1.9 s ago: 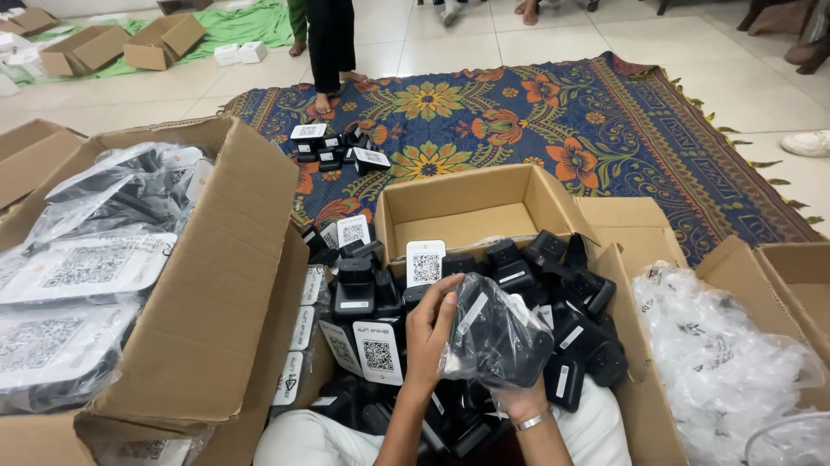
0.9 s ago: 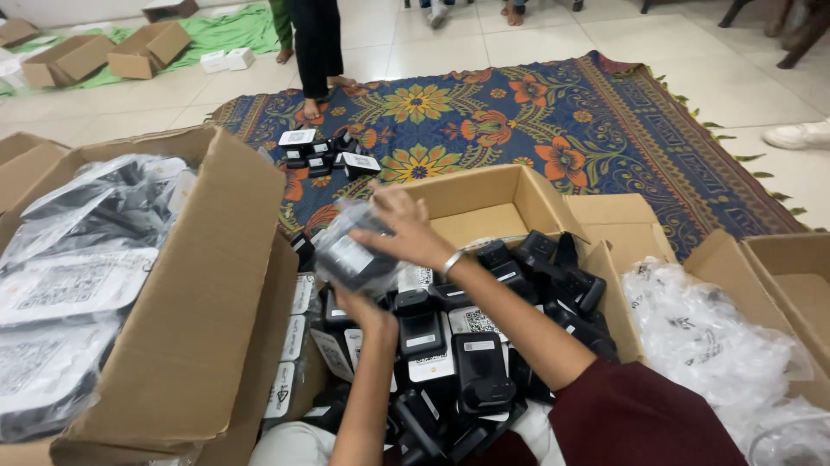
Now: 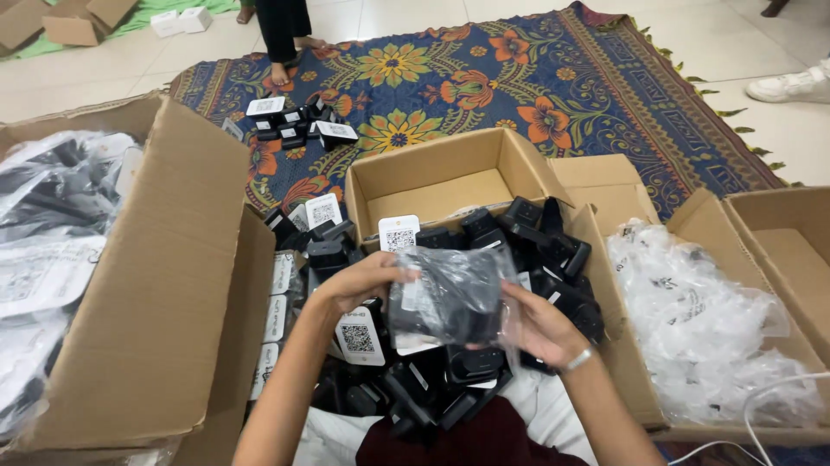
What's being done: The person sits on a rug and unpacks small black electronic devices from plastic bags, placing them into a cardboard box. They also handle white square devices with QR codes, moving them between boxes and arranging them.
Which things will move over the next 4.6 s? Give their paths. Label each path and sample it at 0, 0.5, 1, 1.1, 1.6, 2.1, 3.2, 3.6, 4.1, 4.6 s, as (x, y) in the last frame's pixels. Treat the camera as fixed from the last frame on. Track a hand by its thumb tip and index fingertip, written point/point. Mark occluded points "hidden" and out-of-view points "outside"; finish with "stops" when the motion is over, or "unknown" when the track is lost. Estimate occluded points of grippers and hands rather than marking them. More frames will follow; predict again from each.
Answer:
black electronic device: (447, 298) (459, 235) (418, 327) (411, 325) (425, 306) (486, 293) (491, 293) hidden hidden hidden
clear plastic bag: (460, 295) (475, 231) (424, 332) (417, 331) (447, 308) (504, 296) (545, 260) (584, 264) (656, 293) (628, 325)
left hand: (414, 276)/(419, 281) (418, 233)/(431, 238) (397, 299)/(404, 299) (383, 303)/(393, 307) (390, 294)/(399, 291) (444, 285)/(454, 285) (478, 269)/(453, 262) (574, 246)/(573, 239) (648, 299)/(662, 273) (621, 333)/(615, 318)
right hand: (505, 282)/(470, 287) (511, 241)/(524, 206) (460, 301)/(439, 300) (453, 306)/(436, 310) (483, 313)/(472, 307) (558, 292)/(542, 287) (583, 278)/(575, 268) (579, 263)/(593, 239) (654, 293)/(661, 272) (616, 338)/(627, 300)

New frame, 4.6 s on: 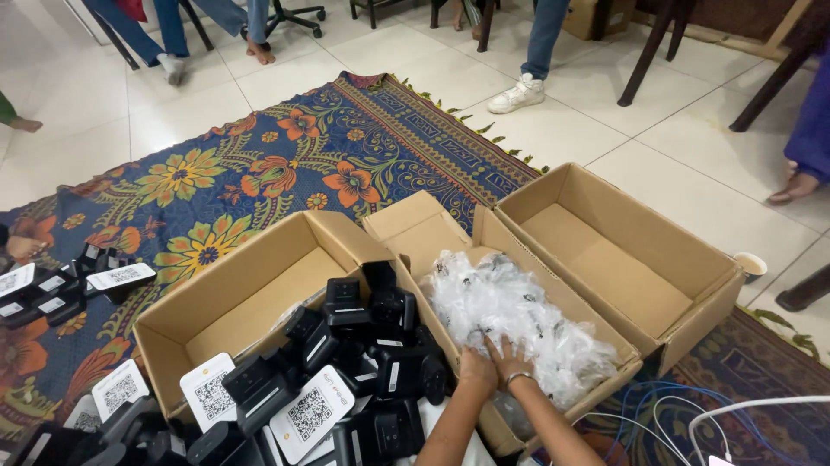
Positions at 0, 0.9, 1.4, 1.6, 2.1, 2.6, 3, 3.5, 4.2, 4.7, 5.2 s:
black electronic device: hidden hidden hidden hidden hidden (317, 333) (314, 329) (322, 324) (261, 262) outside outside
clear plastic bag: hidden hidden hidden hidden hidden (327, 323) (325, 318) (332, 315) (263, 261) outside outside
left hand: (494, 372)/(484, 357) (439, 307)/(440, 298) (304, 275)/(308, 263) (274, 279)/(277, 271) (270, 286)/(266, 284) (326, 323)/(322, 333) (329, 316)/(338, 325) (326, 329)/(329, 317) (237, 270)/(238, 277) outside outside
right hand: (492, 380)/(486, 336) (482, 283)/(456, 286) (383, 294)/(349, 306) (335, 298)/(304, 316) (276, 326)/(288, 328) (289, 419)/(271, 368) (295, 411)/(278, 362) (299, 407)/(282, 359) (308, 401)/(288, 359) outside outside

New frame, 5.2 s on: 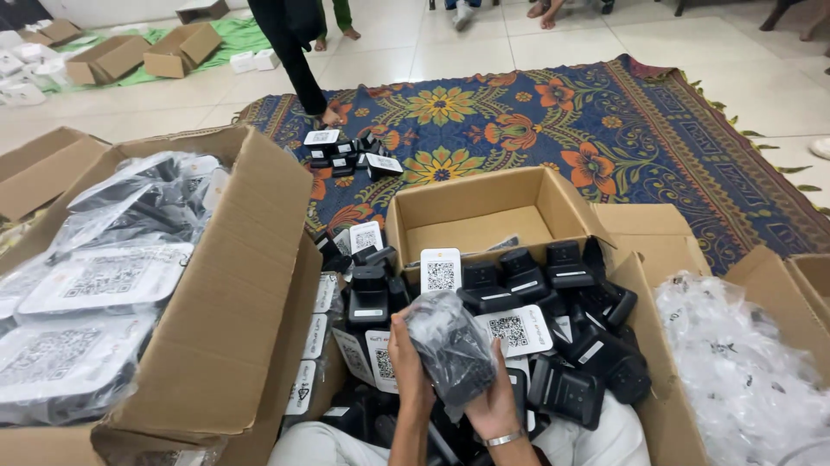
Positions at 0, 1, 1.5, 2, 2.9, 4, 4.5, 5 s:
black electronic device: (449, 349) (479, 375) (465, 367) (462, 362) (455, 360) (411, 353) (380, 346) (414, 336)
clear plastic bag: (449, 352) (479, 371) (473, 370) (471, 365) (475, 358) (491, 350) (544, 317) (520, 323)
left hand: (393, 318)/(420, 307) (442, 328)/(438, 312) (441, 344)/(439, 345) (428, 340)/(434, 336) (421, 342)/(426, 333) (385, 342)/(386, 340) (352, 348)/(354, 346) (391, 346)/(381, 345)
right hand: (495, 341)/(461, 332) (520, 326)/(486, 327) (520, 335)/(495, 331) (514, 344)/(477, 345) (518, 338)/(497, 336) (549, 341)/(533, 329) (606, 342)/(590, 323) (582, 342)/(568, 323)

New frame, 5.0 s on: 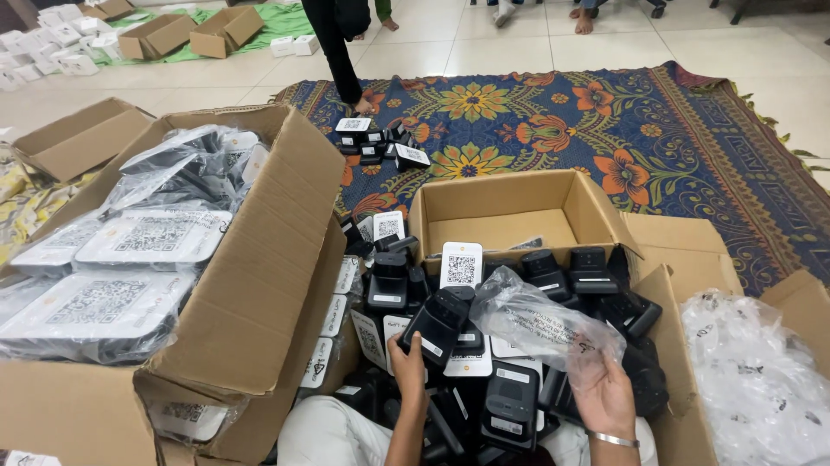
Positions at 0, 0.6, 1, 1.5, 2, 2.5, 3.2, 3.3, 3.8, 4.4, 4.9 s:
black electronic device: (437, 326) (473, 339) hidden hidden hidden hidden hidden hidden hidden hidden hidden
clear plastic bag: (545, 324) (533, 327) (530, 336) (546, 359) (561, 355) (636, 360) (685, 384) hidden hidden hidden hidden
left hand: (415, 333)/(404, 331) (477, 355)/(452, 360) (495, 343)/(469, 315) (545, 376)/(548, 369) (536, 348)/(531, 330) (611, 354)/(601, 325) (626, 374)/(616, 346) (620, 370)/(611, 343) (534, 300)/(531, 286) (545, 237)/(536, 227) (527, 260)/(521, 257)
right hand: (606, 348)/(594, 328) (595, 344)/(583, 326) (587, 344)/(574, 328) (565, 374)/(569, 309) (571, 355)/(580, 335) (654, 377)/(642, 363) (659, 367)/(658, 385) (649, 377)/(660, 370) (540, 331)/(552, 310) (541, 283)/(527, 287) (543, 289)/(532, 294)

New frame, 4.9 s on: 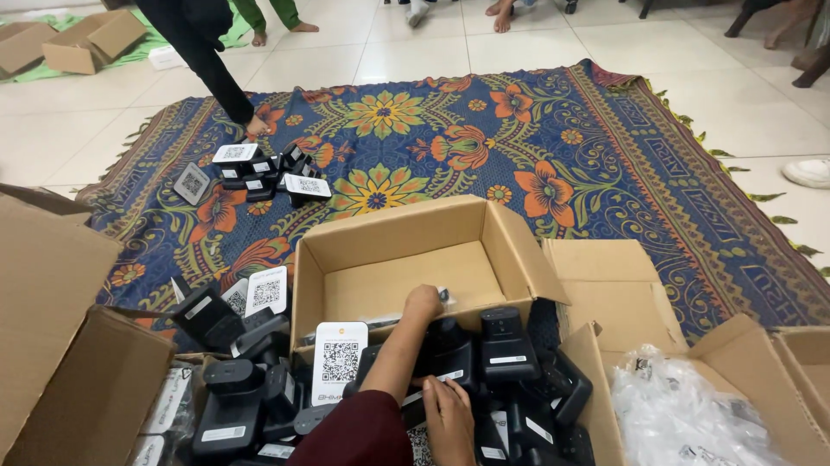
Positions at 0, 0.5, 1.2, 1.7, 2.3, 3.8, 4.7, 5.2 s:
black electronic device: (434, 302) (419, 288) outside outside outside outside outside outside
clear plastic bag: (441, 298) (422, 282) outside outside outside outside outside outside
left hand: (438, 305)/(433, 300) (407, 301)/(400, 286) outside outside outside outside outside outside
right hand: (430, 383)/(421, 383) (421, 370)/(409, 370) outside/(408, 458) outside/(407, 458) outside outside outside outside

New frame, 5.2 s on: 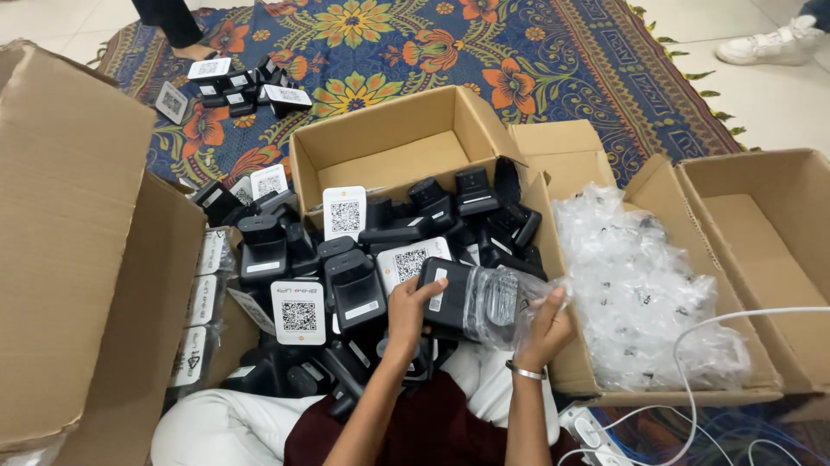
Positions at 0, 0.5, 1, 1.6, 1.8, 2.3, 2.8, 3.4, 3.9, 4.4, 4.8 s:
black electronic device: (467, 300) (486, 297) (480, 299) (491, 228) (497, 235) (519, 267) (519, 267) (519, 267) (519, 267) (519, 267) hidden
clear plastic bag: (511, 308) (530, 314) (524, 322) (554, 289) (564, 275) (615, 317) (586, 324) (578, 328) (578, 312) hidden hidden
left hand: (440, 281)/(437, 293) (464, 276)/(467, 278) (461, 277)/(454, 285) (475, 231)/(468, 242) (490, 246)/(472, 253) (625, 324)/(651, 271) (585, 346)/(582, 311) (571, 331)/(553, 307) (577, 328)/(580, 298) (576, 333)/(582, 320) (432, 208)/(441, 199)
right hand: (555, 289)/(532, 302) (585, 297)/(570, 297) (567, 300)/(558, 294) (590, 304)/(590, 291) (581, 298)/(601, 278) (621, 343)/(633, 311) (585, 341)/(590, 313) (578, 334)/(585, 336) (576, 296)/(588, 310) (586, 335)/(583, 321) (455, 214)/(446, 192)

